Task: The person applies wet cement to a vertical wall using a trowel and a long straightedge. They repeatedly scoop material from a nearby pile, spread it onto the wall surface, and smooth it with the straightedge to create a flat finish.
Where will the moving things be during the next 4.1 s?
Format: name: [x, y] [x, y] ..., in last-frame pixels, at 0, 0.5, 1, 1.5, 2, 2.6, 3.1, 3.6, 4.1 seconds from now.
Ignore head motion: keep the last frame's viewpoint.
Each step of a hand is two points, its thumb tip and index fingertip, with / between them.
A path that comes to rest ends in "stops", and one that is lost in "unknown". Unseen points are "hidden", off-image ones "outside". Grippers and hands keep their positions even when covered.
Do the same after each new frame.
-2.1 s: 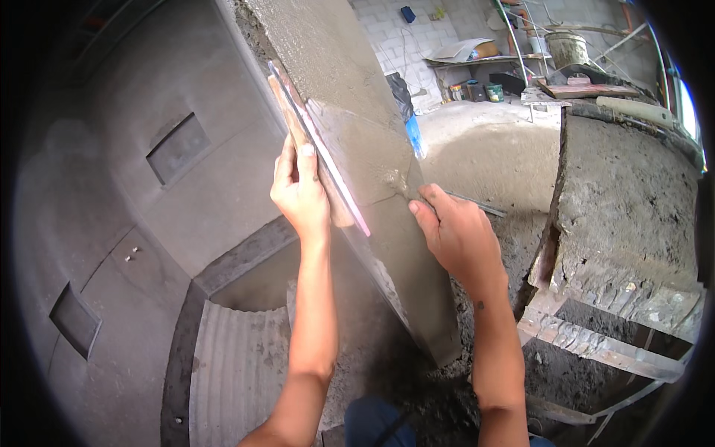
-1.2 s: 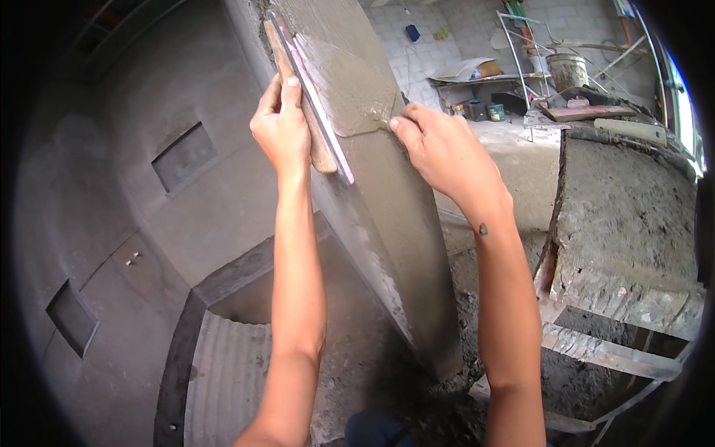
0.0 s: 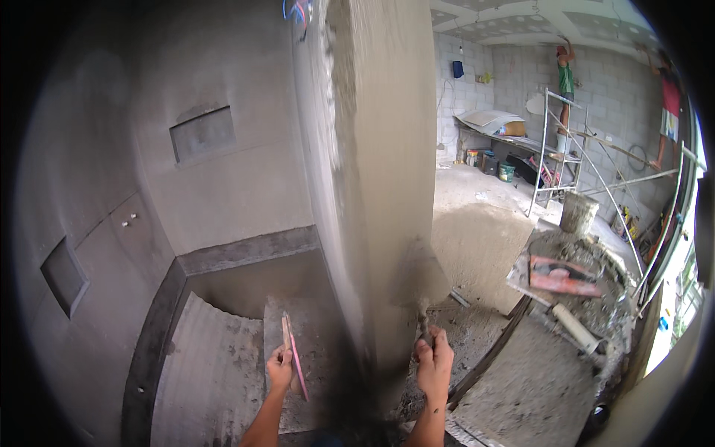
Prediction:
pointed steel trowel: [422, 288] [427, 169] [433, 161] [435, 290] [443, 360] [379, 392] [368, 376] [533, 386] [482, 389]
pink-edged float with wooden handle: [293, 354] [225, 373] [218, 394] [209, 406] [213, 416] [216, 432] [207, 436] [442, 420] [526, 384]
left hand: [288, 351]/[287, 348] [217, 363]/[217, 361] [206, 386]/[207, 385] [197, 397]/[197, 392] [203, 403]/[201, 400] [204, 424]/[205, 422] [195, 425]/[197, 424] [449, 413]/[442, 397] [488, 434]/[488, 431]
right hand: [421, 340]/[425, 329] [469, 198]/[475, 201] [476, 194]/[485, 194] [483, 306]/[490, 300] [462, 416]/[466, 400] [379, 445]/[382, 438] [357, 410]/[366, 410] [497, 439]/[513, 426] [487, 438]/[501, 421]

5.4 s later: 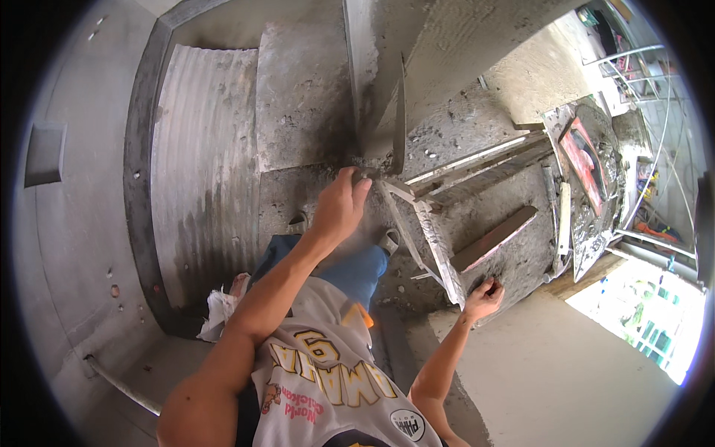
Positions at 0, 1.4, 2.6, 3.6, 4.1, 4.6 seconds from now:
pointed steel trowel: [398, 140] [398, 134] [384, 135] [480, 247] [470, 219] [528, 262]
pink-edged float with wooden handle: [495, 239] [495, 239] [495, 239] [497, 231] [490, 218] [490, 218]
left hand: [367, 181]/[356, 172] [367, 173]/[359, 170] [359, 176]/[348, 172] [449, 288]/[446, 273] [444, 255]/[442, 232] [477, 299]/[494, 273]
right hand: [492, 278]/[492, 283] [492, 277]/[492, 281] [491, 279]/[491, 282] [482, 248]/[486, 250] [490, 246]/[491, 243] [484, 281]/[481, 273]

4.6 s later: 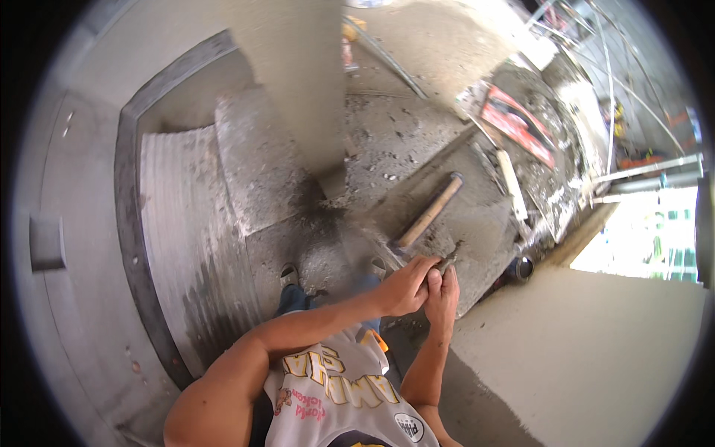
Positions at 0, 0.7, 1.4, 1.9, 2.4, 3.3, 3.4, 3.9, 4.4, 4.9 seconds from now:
pointed steel trowel: [471, 237] [270, 228] [248, 238] [249, 236] [253, 238] [255, 235] [256, 235] [258, 234] [302, 218] [321, 187]
pink-edged float with wooden handle: [429, 212] [421, 183] [327, 136] [326, 137] [325, 136] [326, 136] [325, 137] [325, 139] [330, 139] [338, 144]
left hand: [430, 287]/[438, 258] [280, 265]/[268, 259] [259, 270]/[249, 265] [260, 270]/[250, 266] [262, 270]/[252, 264] [264, 269]/[254, 262] [263, 268]/[253, 260] [265, 267]/[255, 261] [293, 245]/[292, 243] [314, 209]/[315, 214]
right hand: [431, 268]/[433, 263] [405, 210]/[412, 206] [320, 161]/[330, 156] [320, 160]/[330, 157] [318, 160]/[329, 158] [319, 160]/[329, 157] [319, 160]/[330, 158] [319, 161]/[329, 158] stops

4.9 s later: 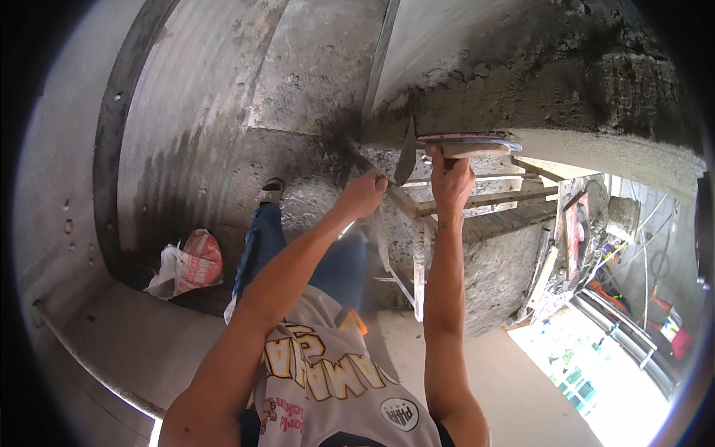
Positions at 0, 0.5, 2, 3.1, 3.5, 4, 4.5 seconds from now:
pointed steel trowel: [406, 160] [408, 162] [425, 158] [418, 161] [422, 159] [425, 156] [418, 159]
left hand: [385, 179]/[375, 180] [389, 184]/[381, 185] [395, 186]/[392, 172] [393, 184]/[383, 180] [397, 182]/[391, 174] [399, 189]/[388, 188] [398, 186]/[389, 177]
right hand: [434, 149]/[449, 148] [437, 149]/[451, 148] [439, 154]/[451, 151] [444, 154]/[449, 152] [443, 159]/[450, 152] stops

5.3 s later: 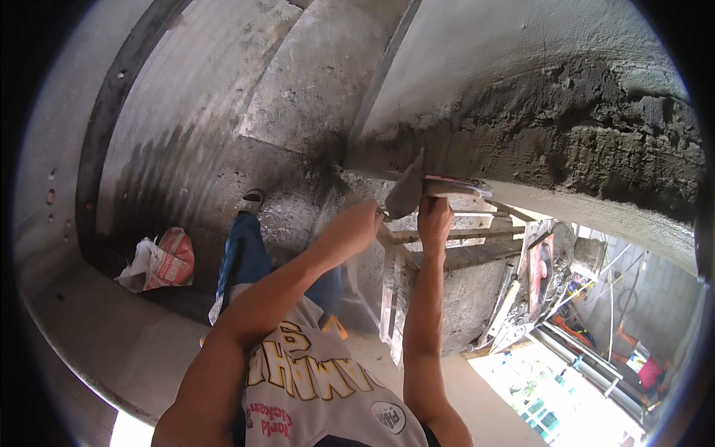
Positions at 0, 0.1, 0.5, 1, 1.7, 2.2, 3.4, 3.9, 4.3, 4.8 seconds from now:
pointed steel trowel: [404, 193] [415, 190] [421, 194] [407, 186] [436, 198] [431, 192] [288, 189] [245, 172] [251, 179] [289, 171]
pink-edged float with wooden handle: [452, 187] [450, 183] [451, 186] [451, 186] [457, 185] [455, 185] [430, 178] [452, 207] [444, 187] [312, 207]
left hand: [383, 215]/[372, 213] [388, 218]/[375, 216] [392, 221]/[379, 217] [387, 213]/[377, 206] [403, 227]/[390, 218] [403, 225]/[391, 217] [272, 206]/[260, 189] [236, 202]/[228, 194] [242, 200]/[232, 186] [286, 211]/[292, 209]
right hand: [426, 193]/[431, 182] [423, 193]/[429, 181] [425, 196]/[429, 184] [427, 193]/[431, 183] [418, 194]/[428, 181] [417, 193]/[426, 183] [411, 181]/[420, 183] [435, 204]/[442, 199] [423, 185]/[429, 190] [306, 214]/[315, 214]

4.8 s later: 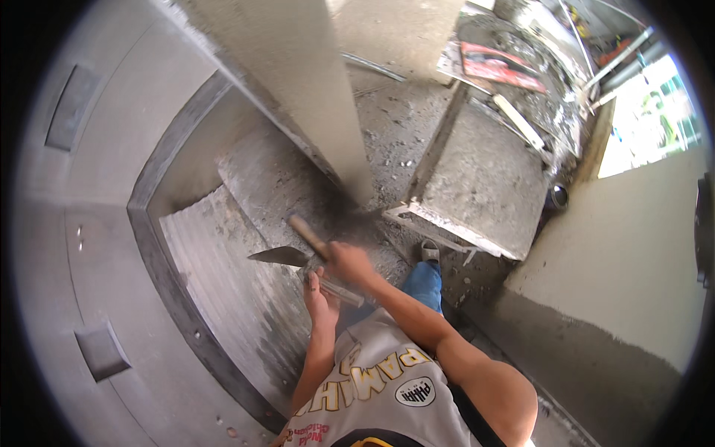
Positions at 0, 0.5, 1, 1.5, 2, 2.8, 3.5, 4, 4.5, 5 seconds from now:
pointed steel trowel: [288, 258] [422, 214] [543, 173] [540, 196] [405, 251] [421, 250] [414, 253] [412, 246] [355, 112] [353, 99]
pink-edged float with wooden handle: [324, 255] [462, 191] [474, 172] [470, 173] [391, 259] [312, 159] [320, 168] [318, 166] [283, 249] [285, 252]
left hand: [309, 274]/[318, 268] [435, 262]/[426, 252] [515, 216]/[515, 197] [466, 174]/[457, 166] [383, 252]/[390, 246] [317, 166]/[307, 158] [327, 175]/[317, 170] [321, 175]/[313, 169] [281, 254]/[273, 248] [286, 257]/[278, 254]
right hand: [330, 261]/[335, 254] [465, 208]/[470, 209] [523, 198]/[515, 195] [527, 227]/[528, 218] [427, 290]/[426, 272] [419, 273]/[420, 271] [415, 277]/[418, 277] [411, 262]/[413, 261] [381, 142]/[392, 145] [381, 128]/[394, 132]

